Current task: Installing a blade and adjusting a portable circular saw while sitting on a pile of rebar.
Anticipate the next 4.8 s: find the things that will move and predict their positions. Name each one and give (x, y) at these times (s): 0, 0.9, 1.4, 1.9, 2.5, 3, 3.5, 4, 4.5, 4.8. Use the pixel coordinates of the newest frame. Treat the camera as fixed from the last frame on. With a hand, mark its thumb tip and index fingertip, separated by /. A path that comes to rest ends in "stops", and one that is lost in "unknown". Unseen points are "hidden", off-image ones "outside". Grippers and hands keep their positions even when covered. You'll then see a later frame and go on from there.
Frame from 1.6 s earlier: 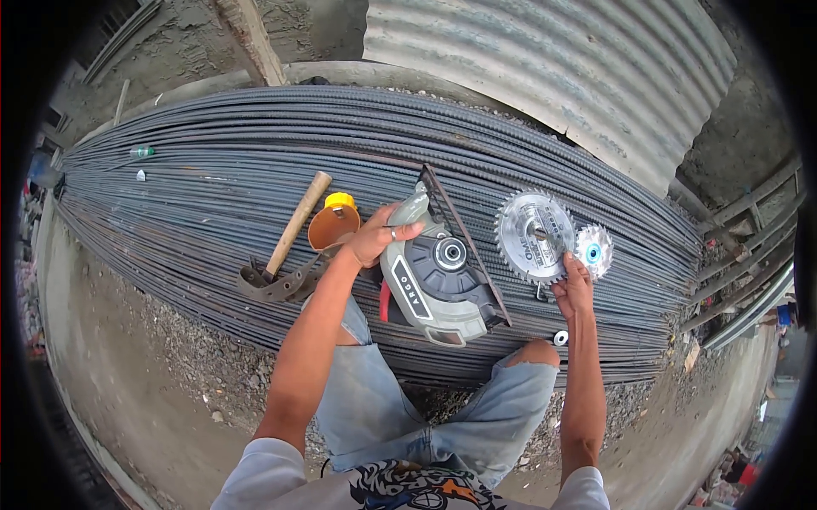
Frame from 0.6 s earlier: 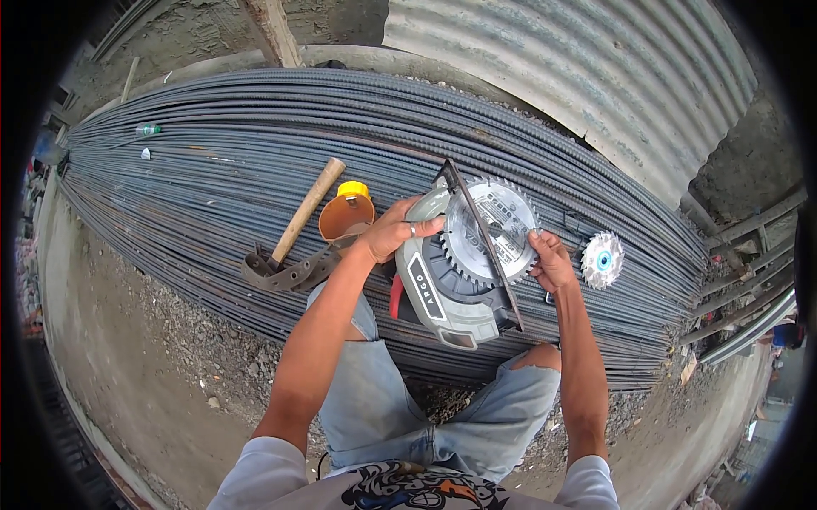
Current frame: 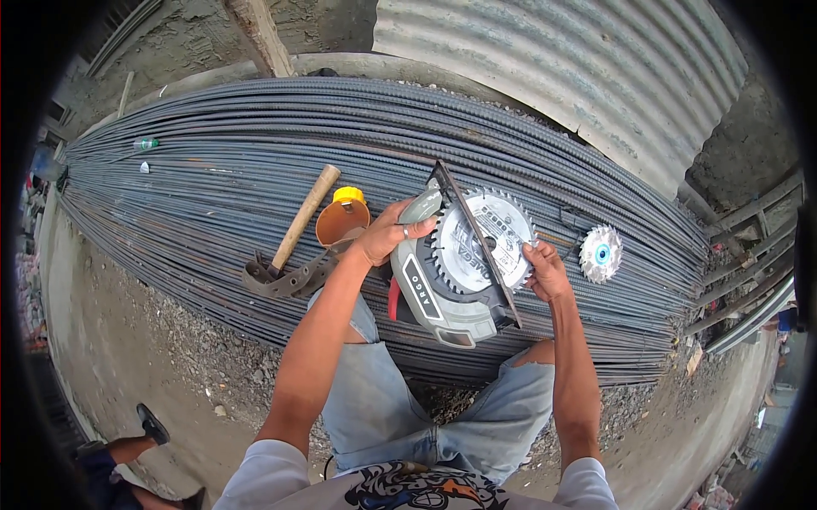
grey circular saw: (447, 273) (446, 274) (445, 272) (447, 273) (449, 272) (450, 272) (443, 271) (440, 271) (435, 267) (430, 266)
large silver Omega saw blade: (485, 242) (457, 252) (454, 250) (455, 251) (455, 250) (461, 250) (461, 250) (460, 250) (465, 250) (445, 243)
left hand: (434, 222)/(437, 216) (422, 222)/(427, 210) (420, 224)/(426, 211) (424, 223)/(429, 211) (425, 224)/(432, 211) (429, 224)/(436, 212) (435, 224)/(439, 217) (433, 225)/(438, 220) (409, 216)/(417, 205) (402, 213)/(410, 203)
right hand: (525, 246)/(516, 248) (487, 234)/(486, 248) (485, 237)/(483, 247) (488, 240)/(486, 250) (487, 238)/(489, 250) (497, 242)/(505, 248) (472, 274)/(470, 246) (461, 270)/(469, 251) (458, 265)/(473, 250) (613, 315)/(612, 316)

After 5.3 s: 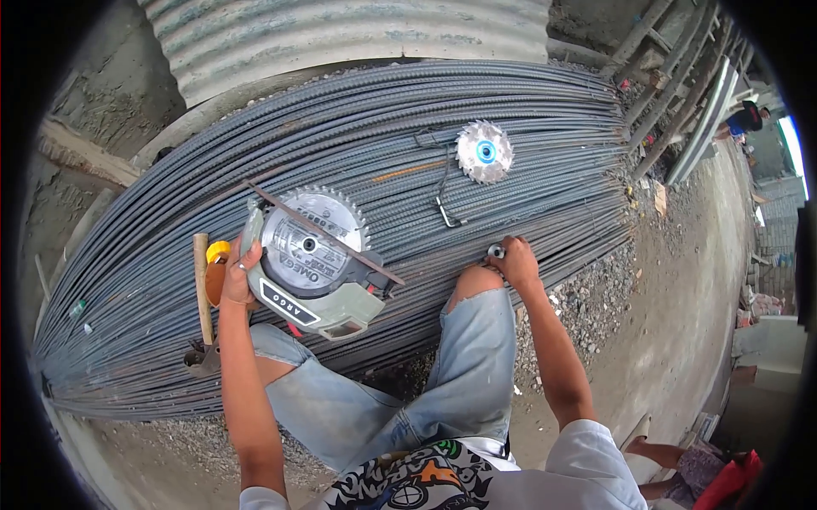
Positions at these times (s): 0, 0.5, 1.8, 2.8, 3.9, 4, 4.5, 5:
large silver Omega saw blade: (311, 242) (319, 237) (315, 236) (324, 234) (322, 238) (321, 237) (321, 237) (327, 234)
round metal blade flange: (495, 252) (499, 241) (297, 250) (298, 248) (294, 249) (294, 250) (293, 250) (302, 244)
left hand: (254, 243)/(264, 225) (273, 237)/(284, 221) (279, 234)/(290, 217) stops
right hand: (491, 260)/(505, 247) (497, 242)/(508, 232) (332, 258)/(336, 242) (324, 258)/(343, 218) (328, 248)/(324, 226) stops

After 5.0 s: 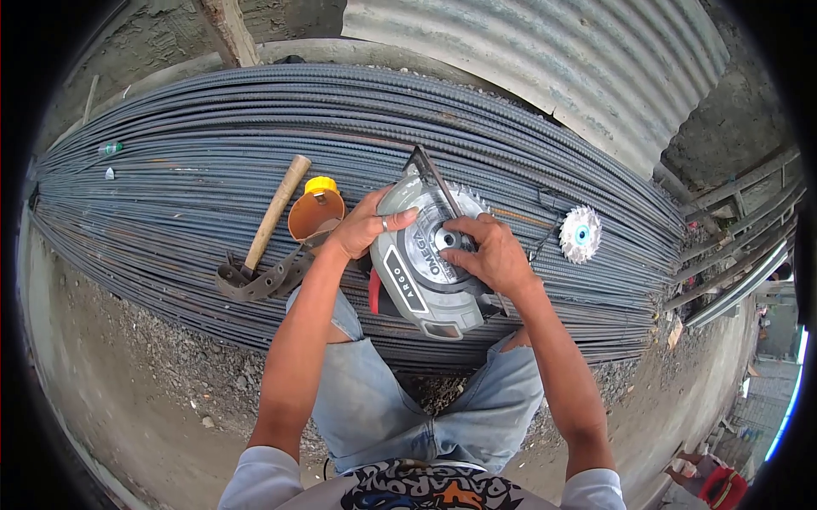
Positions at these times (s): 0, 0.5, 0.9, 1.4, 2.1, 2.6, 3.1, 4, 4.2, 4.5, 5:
grey circular saw: (426, 259) (428, 263) (417, 262) (420, 262) (424, 261) (425, 262) (420, 259) (423, 258) (420, 258) (428, 255) (393, 250)
large silver Omega saw blade: (448, 237) (443, 235) (429, 233) (434, 234) (441, 235) (442, 236) (440, 237) (437, 239) (436, 239) (441, 236) (410, 227)
round metal blade flange: (447, 238) (441, 236) (427, 233) (432, 234) (439, 236) (440, 238) (439, 238) (440, 238) (439, 237) (443, 236) hidden
small dark arbor bolt: hidden hidden hidden hidden (565, 323) (564, 288) (443, 239) (447, 237) (443, 236) (447, 236) hidden
left hand: (412, 214)/(418, 200) (401, 208)/(406, 196) (384, 207)/(389, 191) unknown
right hand: (446, 256)/(448, 227) (601, 301)/(592, 304) (571, 329)/(568, 326) (572, 322)/(575, 317) (557, 319)/(560, 323) (567, 290)/(569, 286) (459, 250)/(457, 234) (448, 242)/(457, 230) (445, 242)/(450, 224) (447, 244)/(454, 228) (424, 240)/(425, 220)

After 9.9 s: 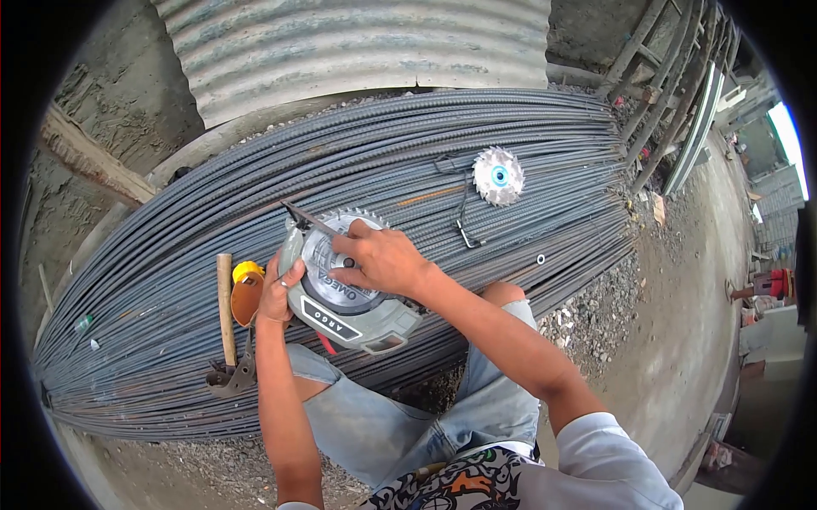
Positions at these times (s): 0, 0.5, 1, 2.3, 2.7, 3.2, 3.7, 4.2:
L-shaped metal wrench: (465, 235) (465, 235) (465, 235) (474, 222) (445, 217) (370, 254) (365, 252) (353, 247)
left hand: (299, 261)/(306, 241) (297, 262)/(304, 242) (295, 263)/(301, 242) (304, 264)/(308, 244) (309, 258)/(317, 242) (318, 254)/(324, 235) stops
right hand: (342, 268)/(350, 252) (345, 276)/(346, 257) (345, 275)/(347, 257) (480, 237)/(476, 235) (451, 219)/(447, 212) (394, 250)/(377, 247) (387, 244)/(377, 250) (376, 243)/(373, 248)

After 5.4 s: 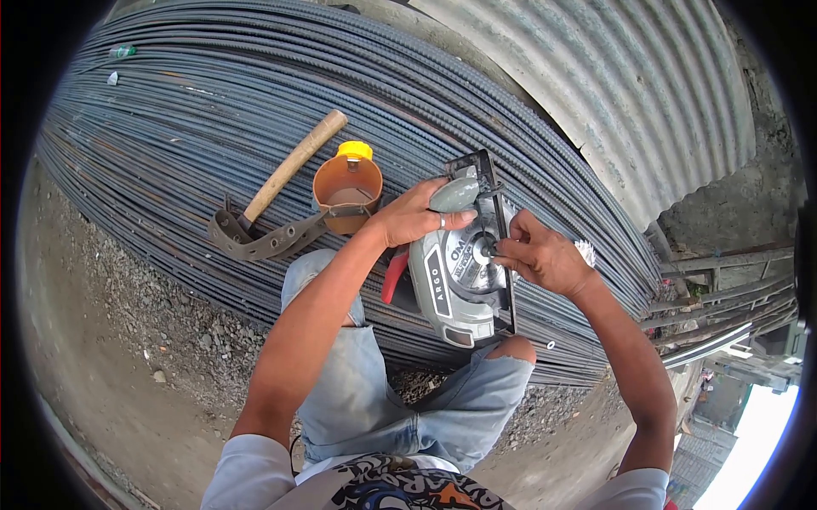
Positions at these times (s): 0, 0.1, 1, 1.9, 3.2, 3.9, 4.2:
grey circular saw: (460, 261) (459, 260) (420, 250) (449, 264) hidden hidden hidden
large silver Omega saw blade: (479, 251) (479, 250) (446, 231) (471, 247) hidden hidden hidden
left hand: (474, 221)/(469, 203) (472, 222)/(468, 204) (413, 194)/(416, 176) (452, 214)/(449, 202) (417, 151)/(424, 148) (455, 152)/(462, 153) (475, 165)/(481, 167)
right hand: (501, 267)/(502, 249) (499, 267)/(505, 249) (465, 238)/(467, 254) (490, 314)/(486, 269) (465, 210)/(465, 204) (469, 214)/(469, 204) (472, 214)/(471, 206)

